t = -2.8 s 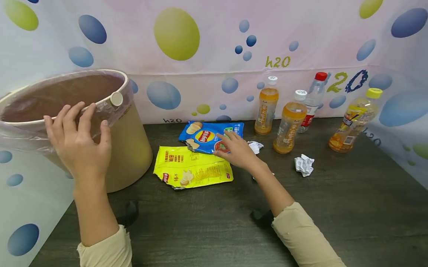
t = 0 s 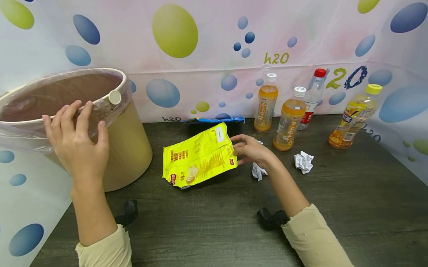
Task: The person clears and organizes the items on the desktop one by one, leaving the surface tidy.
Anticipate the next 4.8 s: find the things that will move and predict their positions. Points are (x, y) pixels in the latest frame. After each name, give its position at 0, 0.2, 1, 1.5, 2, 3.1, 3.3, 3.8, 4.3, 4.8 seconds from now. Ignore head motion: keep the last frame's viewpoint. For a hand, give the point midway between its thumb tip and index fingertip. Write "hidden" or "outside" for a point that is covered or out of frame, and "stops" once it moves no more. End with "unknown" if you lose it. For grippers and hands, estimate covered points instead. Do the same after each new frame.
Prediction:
yellow chip bag: (200, 156) (202, 153) (209, 141) (212, 138) (215, 129) (222, 123) (227, 123) (222, 130) (229, 143) (225, 144)
left hand: (92, 111) (92, 111) (92, 113) (90, 113) (91, 113) (88, 113) (82, 113) stops
right hand: (231, 146) (233, 143) (243, 133) (247, 131) (252, 126) (256, 118) (258, 117) (255, 123) (255, 131) (254, 136)

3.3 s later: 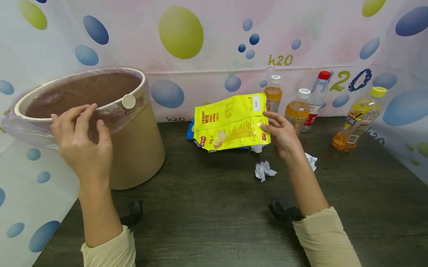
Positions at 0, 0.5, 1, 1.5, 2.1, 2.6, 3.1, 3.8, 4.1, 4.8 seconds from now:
yellow chip bag: (231, 123) (227, 130) (233, 144) (230, 144) (233, 144) (232, 143) (230, 142) (225, 147) (226, 151) (227, 154)
right hand: (262, 118) (259, 124) (259, 132) (258, 137) (255, 136) (256, 140) (257, 138) (247, 144) stops

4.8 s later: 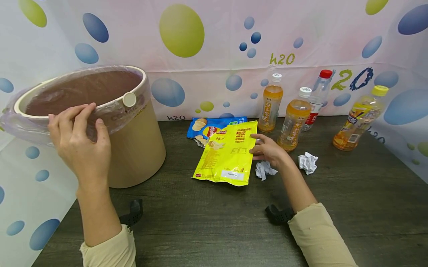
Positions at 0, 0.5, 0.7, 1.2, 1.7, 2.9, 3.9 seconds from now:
yellow chip bag: (228, 153) (231, 149) (231, 143) (229, 122) (225, 105) (194, 75) (152, 68)
right hand: (251, 142) (254, 137) (255, 131) (258, 115) (257, 102) (229, 73) (184, 62)

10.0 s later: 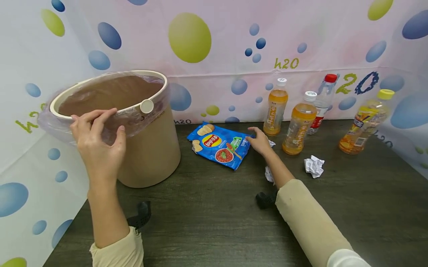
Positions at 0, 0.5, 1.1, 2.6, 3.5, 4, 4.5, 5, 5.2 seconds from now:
blue chip bag: (219, 145) (218, 145) (211, 150) (211, 152) (211, 154) (212, 154) (218, 146) (223, 134) (222, 129)
right hand: (247, 133) (246, 137) (241, 152) (232, 147) (233, 145) (235, 145) (244, 138) (251, 127) (252, 122)

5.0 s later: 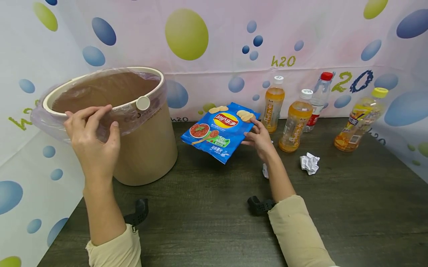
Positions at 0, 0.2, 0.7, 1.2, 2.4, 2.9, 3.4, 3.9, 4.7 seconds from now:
blue chip bag: (221, 131) (220, 127) (222, 113) (224, 98) (196, 66) (186, 61) (179, 56) (167, 61) (146, 78)
right hand: (248, 125) (249, 120) (254, 108) (258, 95) (230, 59) (212, 53) (199, 49) (184, 56) (166, 79)

